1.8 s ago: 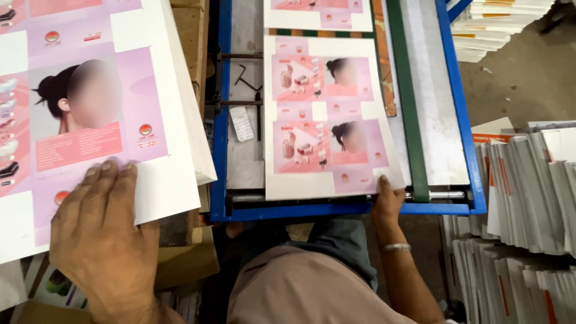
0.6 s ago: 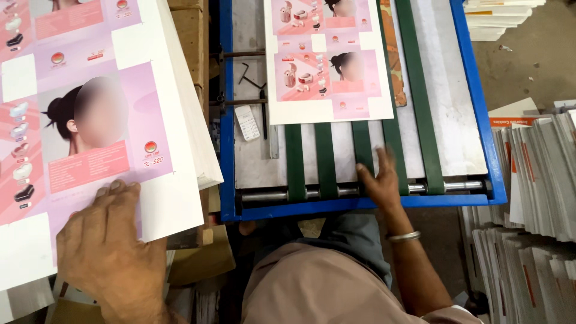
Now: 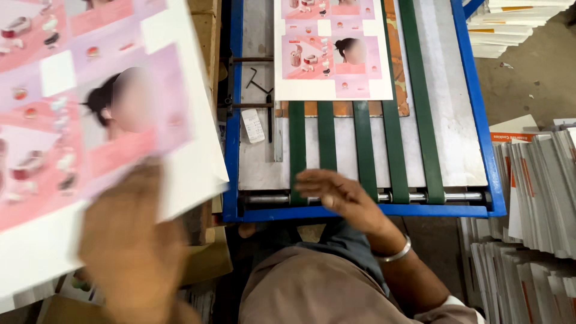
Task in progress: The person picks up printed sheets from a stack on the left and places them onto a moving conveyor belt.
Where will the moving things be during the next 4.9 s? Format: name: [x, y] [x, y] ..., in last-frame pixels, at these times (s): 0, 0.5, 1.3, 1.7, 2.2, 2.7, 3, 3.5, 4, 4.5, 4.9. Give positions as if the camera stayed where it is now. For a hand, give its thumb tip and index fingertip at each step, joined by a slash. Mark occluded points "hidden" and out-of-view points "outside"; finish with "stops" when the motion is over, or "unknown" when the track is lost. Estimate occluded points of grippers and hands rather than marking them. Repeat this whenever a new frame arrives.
pink printed packaging sheet: [81, 117] [196, 117] [328, 125] [329, 103] [328, 78] [326, 56] stops
pink printed packaging sheet: hidden [46, 136] [73, 111] [74, 120] [77, 124] [80, 123] [61, 115] [176, 132] [337, 96] [335, 131] [334, 114]
pink printed packaging sheet: hidden hidden hidden hidden hidden hidden hidden [20, 146] [20, 146] [80, 123] [82, 118]
left hand: [179, 217]/[162, 163] [267, 242]/[239, 199] [159, 194]/[133, 162] [150, 194]/[138, 181] [150, 198]/[137, 180] [148, 206]/[134, 172] [127, 206]/[113, 162] [293, 256]/[270, 206] [166, 189]/[133, 158] [158, 200]/[138, 176] [157, 200]/[141, 177]
right hand: [327, 201]/[309, 177] [350, 156]/[345, 142] [393, 187]/[395, 181] [385, 162]/[391, 159] [378, 145]/[373, 145] [367, 162]/[359, 160] [334, 166]/[321, 158] [324, 159]/[315, 144] [397, 157]/[403, 149] [392, 198]/[394, 191] [389, 177]/[396, 177]

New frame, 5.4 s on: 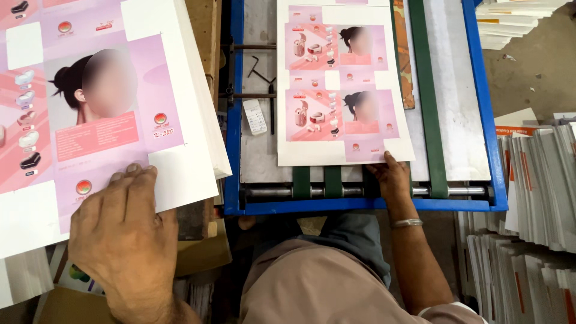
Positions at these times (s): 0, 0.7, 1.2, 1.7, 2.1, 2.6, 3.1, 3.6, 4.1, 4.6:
pink printed packaging sheet: [342, 81] [335, 51] [335, 51] [335, 51] [335, 51] [335, 51] hidden hidden hidden hidden
pink printed packaging sheet: [81, 110] [72, 116] [73, 110] [164, 136] [292, 84] [354, 106] [343, 100] [345, 75] [338, 56] [338, 56]
pink printed packaging sheet: hidden hidden hidden [16, 182] [16, 182] [87, 111] [91, 117] [92, 111] [90, 112] [121, 131]
left hand: [163, 194]/[148, 170] [166, 193]/[153, 172] [141, 205]/[134, 165] [307, 228]/[294, 184] [215, 200]/[172, 163] [173, 185]/[148, 157] [164, 200]/[149, 165] [160, 197]/[148, 171] [162, 207]/[145, 169] [235, 206]/[229, 165]
right hand: [388, 153]/[385, 150] [481, 33]/[437, 14] [364, 121]/[336, 117] [318, 168]/[303, 149] [374, 140]/[379, 127] [405, 178]/[411, 170] [395, 165]/[403, 163] [387, 141]/[382, 140] [375, 158]/[368, 156] [318, 197]/[297, 174]

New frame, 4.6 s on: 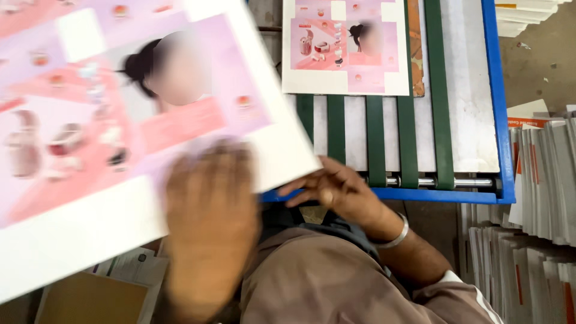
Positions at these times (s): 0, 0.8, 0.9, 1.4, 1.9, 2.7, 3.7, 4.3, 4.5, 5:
pink printed packaging sheet: [121, 103] [352, 76] [366, 85] [349, 114] [351, 87] outside stops
pink printed packaging sheet: hidden [83, 89] [83, 89] [93, 94] [89, 93] [102, 82] [154, 135] [353, 70] [374, 93] [362, 109]
pink printed packaging sheet: hidden hidden hidden hidden hidden hidden hidden [69, 70] [66, 66] [44, 38]
left hand: [239, 190]/[233, 148] [185, 169]/[144, 133] [181, 171]/[149, 136] [171, 178]/[151, 148] [173, 171]/[152, 148] [163, 184]/[149, 150] [292, 211]/[284, 172] [179, 164]/[142, 123] [170, 162]/[146, 133] [162, 168]/[144, 138]
right hand: [323, 185]/[302, 161] [408, 145]/[414, 135] [416, 153]/[423, 143] [401, 191]/[402, 185] [399, 157]/[405, 155] [395, 153]/[389, 152] [310, 167]/[292, 144] [413, 142]/[420, 134] [420, 164]/[428, 157] [400, 189]/[402, 183]

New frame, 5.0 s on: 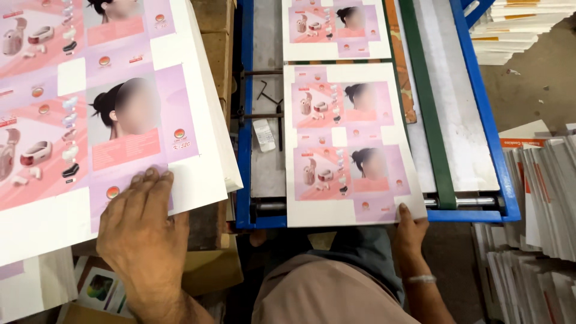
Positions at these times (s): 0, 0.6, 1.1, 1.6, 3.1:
pink printed packaging sheet: [347, 140] [355, 107] [350, 78] stops
pink printed packaging sheet: [90, 103] [93, 93] [92, 96] [88, 99] [364, 116]
left hand: [180, 200]/[165, 176] [180, 205]/[166, 178] [181, 211]/[167, 180] [182, 214]/[169, 178] [181, 199]/[162, 169]
right hand: [402, 206]/[405, 199] [393, 167]/[392, 164] [393, 188]/[387, 187] [370, 190]/[363, 187] [410, 178]/[417, 170]

